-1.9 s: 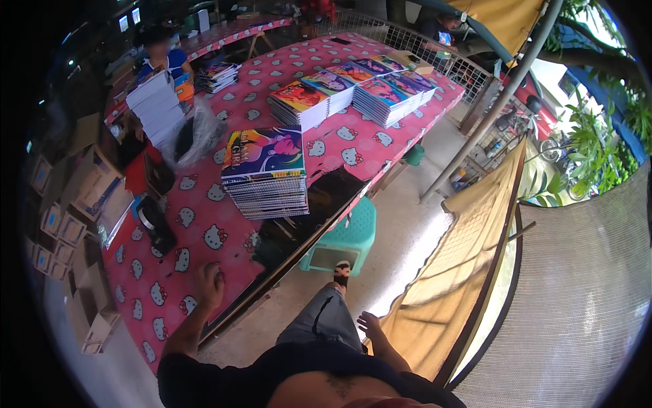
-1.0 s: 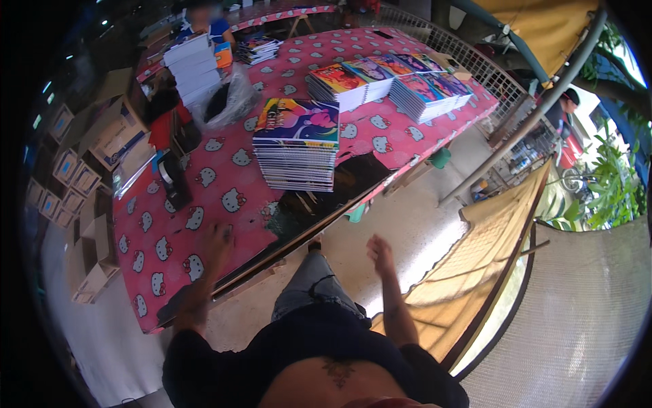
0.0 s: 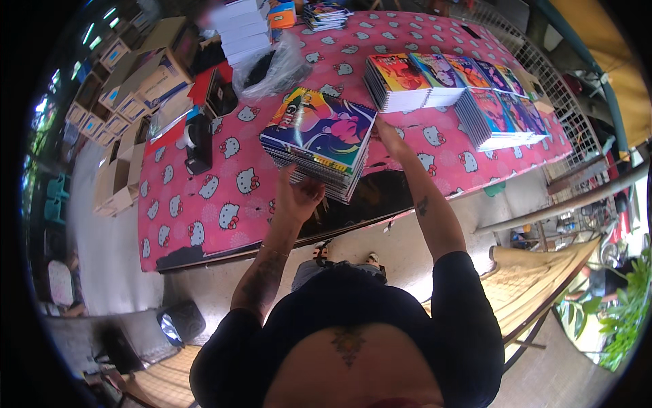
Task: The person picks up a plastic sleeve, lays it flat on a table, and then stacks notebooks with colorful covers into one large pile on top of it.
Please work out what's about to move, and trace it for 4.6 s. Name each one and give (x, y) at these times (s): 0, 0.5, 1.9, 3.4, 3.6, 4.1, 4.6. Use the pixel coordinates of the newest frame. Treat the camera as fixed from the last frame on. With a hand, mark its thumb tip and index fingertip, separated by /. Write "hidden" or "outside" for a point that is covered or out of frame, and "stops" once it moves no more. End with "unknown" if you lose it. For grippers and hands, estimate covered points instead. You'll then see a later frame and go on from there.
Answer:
stack of purple and yellow notebooks: (318, 135) (303, 160) (449, 122) stops
stack of orange and navy notebooks: (336, 188) (336, 188) (336, 188) (341, 88) (345, 86) stops
left hand: (292, 164)/(311, 171) (257, 176)/(290, 165) (443, 129)/(437, 125) (320, 87)/(328, 90) (325, 84)/(331, 86) (240, 154)/(220, 154) (173, 138)/(172, 135)
right hand: (373, 114)/(360, 120) (361, 161)/(357, 167) (466, 171)/(460, 169) (363, 97)/(365, 95) (372, 126)/(378, 117) (358, 164)/(360, 148) (259, 210)/(254, 197)

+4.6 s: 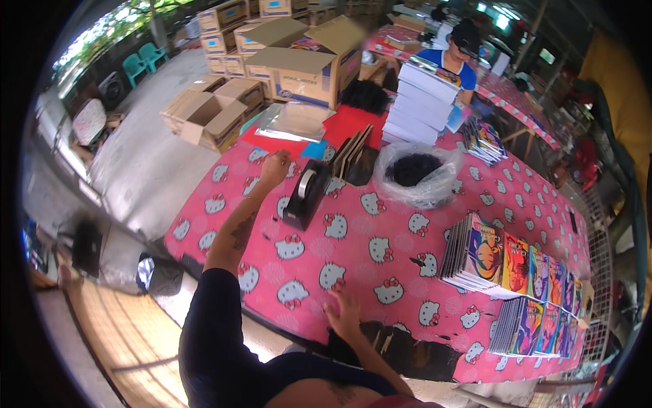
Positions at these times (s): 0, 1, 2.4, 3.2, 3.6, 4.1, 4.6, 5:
clear plastic sleeve: (291, 122) (345, 220) hidden (326, 183) (384, 402) (354, 336) (325, 309) (342, 294)
left hand: (288, 158)/(289, 154) (285, 184)/(292, 179) (67, 237)/(56, 219) (318, 319)/(330, 314) (362, 386)/(369, 383) (313, 315)/(311, 306) (270, 291)/(270, 289) (299, 198)/(298, 177)
right hand: (326, 306)/(330, 293) (368, 283)/(384, 272) (414, 358)/(415, 349) (363, 377)/(366, 370) outside/(439, 396) (389, 366)/(376, 352) (354, 328)/(356, 314) (357, 329)/(358, 329)

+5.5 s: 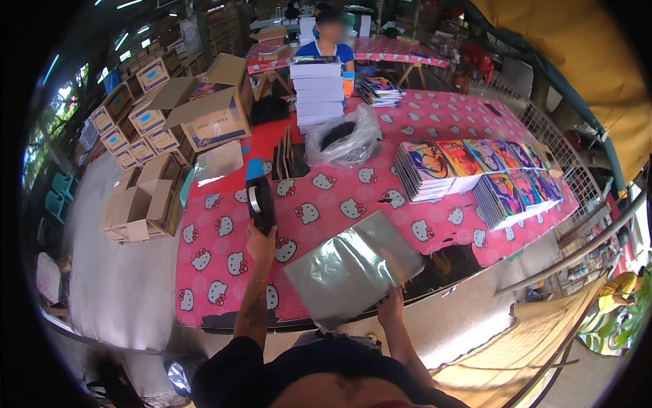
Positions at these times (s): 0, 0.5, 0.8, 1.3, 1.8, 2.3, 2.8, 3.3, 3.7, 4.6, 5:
clear plastic sleeve: (351, 270) (360, 260) (354, 259) (355, 256) (332, 238) (354, 242) (367, 245) (364, 237) (381, 235) stops
lavender cover notebook: hidden hidden hidden hidden hidden (547, 181) (547, 181) (547, 181) (547, 181) (539, 186) (562, 181)
teal and purple cover notebook: hidden hidden hidden hidden hidden (535, 183) (535, 183) (535, 183) (535, 183) (535, 180) (550, 182)
left hand: (275, 225)/(250, 214) (379, 293)/(373, 268) (378, 278)/(376, 265) (340, 229)/(337, 227) (320, 170)/(317, 158) (350, 248)/(336, 227) (361, 245)/(355, 233) (360, 242)/(352, 231) (353, 237)/(344, 221) (541, 200)/(543, 192) (537, 164)/(534, 156)
right hand: (393, 281)/(391, 275) (407, 280)/(393, 269) (399, 278)/(383, 268) (377, 284)/(383, 272) (368, 303)/(372, 290) (387, 315)/(383, 305) (441, 346)/(436, 346) (446, 325)/(438, 328) (458, 329)/(444, 329) (544, 192)/(548, 190) (565, 187)/(566, 174)

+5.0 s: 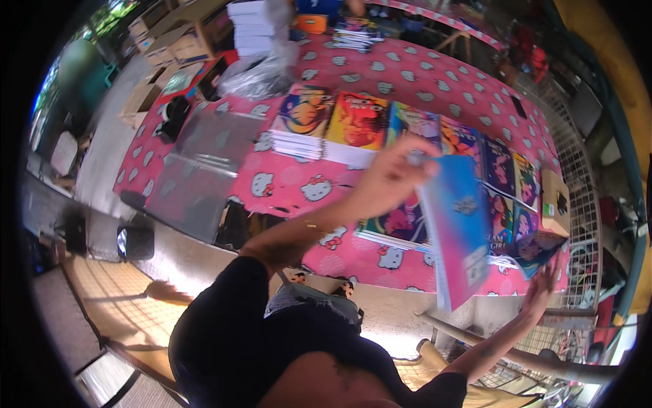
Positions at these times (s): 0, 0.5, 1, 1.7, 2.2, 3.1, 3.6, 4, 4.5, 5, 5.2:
lavender cover notebook: (537, 253) (321, 212) hidden hidden hidden hidden hidden hidden hidden hidden hidden
teal and purple cover notebook: (455, 230) (286, 219) (280, 226) hidden hidden hidden hidden hidden hidden hidden hidden
purple and yellow cover notebook: (395, 219) (395, 219) (341, 183) (286, 200) hidden hidden hidden hidden hidden hidden hidden
pink and blue cover notebook: (460, 213) (460, 213) (458, 218) (320, 209) hidden hidden hidden hidden hidden hidden hidden
orange and navy cover notebook: (305, 110) (305, 110) (305, 110) (313, 106) (281, 205) (300, 178) hidden hidden hidden hidden hidden
red and yellow cover notebook: (359, 120) (359, 120) (359, 120) (362, 116) (296, 204) (273, 202) hidden hidden hidden hidden hidden
green and lilac cover notebook: (414, 125) (414, 125) (414, 125) (414, 125) (414, 125) (274, 91) (290, 201) (293, 194) (284, 206) (285, 205) (280, 196)
orange and pink cover notebook: (461, 141) (461, 141) (461, 141) (461, 141) (461, 141) (452, 143) (326, 202) hidden hidden hidden hidden
left hand: (434, 174)/(436, 154) (319, 190)/(312, 174) (305, 179)/(306, 172) (301, 126)/(306, 111) (294, 167)/(293, 160) (232, 54)/(231, 33) (271, 185)/(263, 176) (283, 190)/(280, 175) (294, 258)/(294, 251) (273, 203)/(271, 177) (266, 197)/(267, 174)
right hand: (538, 268)/(555, 249) (339, 246)/(344, 223) (463, 260)/(466, 252) (369, 149)/(370, 134) (320, 225)/(319, 211) (469, 158)/(481, 135) (321, 217)/(342, 202) (325, 194)/(335, 189) (296, 178)/(312, 167) (309, 209)/(331, 196) (303, 202)/(326, 188)

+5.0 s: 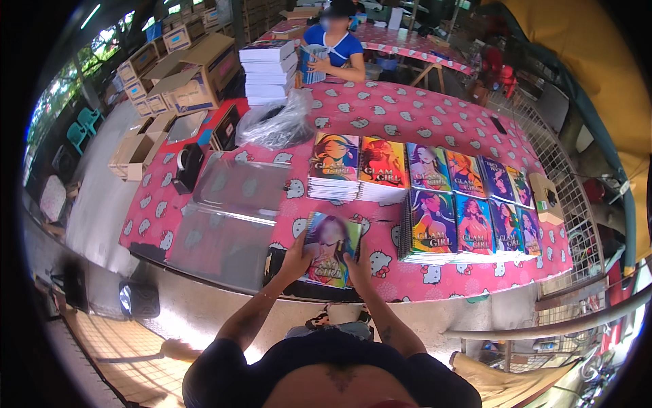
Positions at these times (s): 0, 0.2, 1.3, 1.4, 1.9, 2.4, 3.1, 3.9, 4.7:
green and lilac cover notebook: (330, 250) (326, 242) (399, 224) (399, 224) hidden hidden hidden hidden hidden
dark purple cover notebook: (497, 180) (497, 180) (497, 155) (479, 140) (314, 241) (305, 238) (305, 238) hidden hidden
cream and green cover notebook: (521, 188) (521, 188) (544, 172) (547, 163) (354, 242) (370, 247) hidden hidden hidden
teal and purple cover notebook: (506, 226) (506, 226) (506, 226) (506, 226) (506, 226) (509, 227) (407, 238) (331, 244) hidden
lavender cover notebook: (529, 231) (529, 231) (529, 231) (529, 231) (529, 231) (534, 233) (520, 207) (360, 247) hidden
purple and yellow cover notebook: hidden hidden (444, 222) (444, 222) (444, 222) (444, 222) (444, 222) (444, 223) (293, 193)
pink and blue cover notebook: (474, 224) (474, 224) (474, 224) (474, 224) (474, 224) (474, 224) (474, 224) (482, 224) (343, 246)
left hand: (311, 251)/(305, 227) (304, 247)/(303, 223) (487, 157)/(486, 147) (468, 133)/(464, 117) (345, 200)/(349, 188) (505, 257)/(514, 236) (375, 230)/(376, 217) (423, 258)/(429, 233) (300, 252)/(307, 232)
right hand: (345, 251)/(362, 236) (340, 246)/(358, 229) (543, 180)/(553, 172) (547, 179)/(560, 166) (353, 255)/(359, 230) (525, 226)/(530, 220) (523, 224)/(527, 215) (458, 231)/(470, 221) (365, 252)/(357, 242)

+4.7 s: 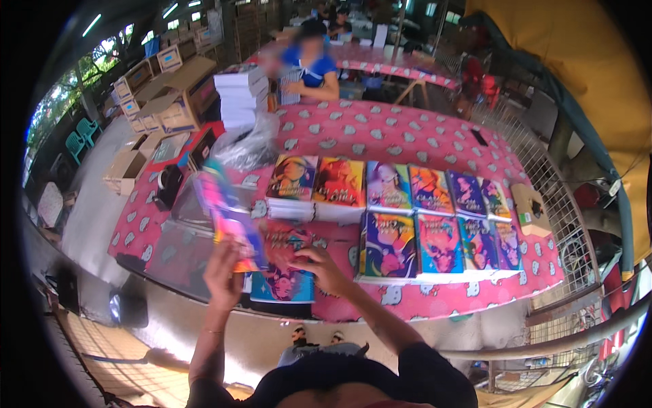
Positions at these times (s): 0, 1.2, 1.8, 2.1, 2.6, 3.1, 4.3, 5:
purple and yellow cover notebook: (230, 216) (250, 242) hidden hidden hidden hidden hidden hidden
pink and blue cover notebook: (284, 265) (300, 285) hidden hidden hidden hidden hidden hidden
orange and navy cover notebook: (293, 177) (272, 264) (270, 262) (270, 262) hidden hidden hidden hidden
red and yellow cover notebook: (340, 183) (299, 238) (282, 229) (282, 229) hidden hidden hidden hidden
green and lilac cover notebook: (388, 187) (388, 187) (377, 177) (257, 175) (279, 262) (271, 264) (287, 253) (287, 253)
orange and pink cover notebook: (430, 190) (430, 190) (423, 172) (318, 244) (305, 242) hidden hidden hidden
dark purple cover notebook: (467, 194) (467, 194) (467, 194) (467, 194) (467, 194) (467, 194) (467, 194) (413, 178)
cream and green cover notebook: (495, 199) (495, 199) (495, 199) (495, 199) (495, 199) (495, 199) (495, 199) (485, 185)
left hand: (238, 269)/(241, 251) (267, 289)/(277, 276) (360, 182)/(356, 174) (242, 195)/(234, 171) (271, 246)/(261, 230) (279, 304)/(276, 299) (355, 211)/(350, 194) (403, 175)/(395, 165)
right hand: (310, 272)/(300, 262) (322, 237)/(320, 221) (434, 186)/(437, 177) (332, 257)/(328, 243) (300, 236)/(311, 221) (276, 228)/(290, 211) (447, 201)/(458, 192) (488, 187)/(488, 188)

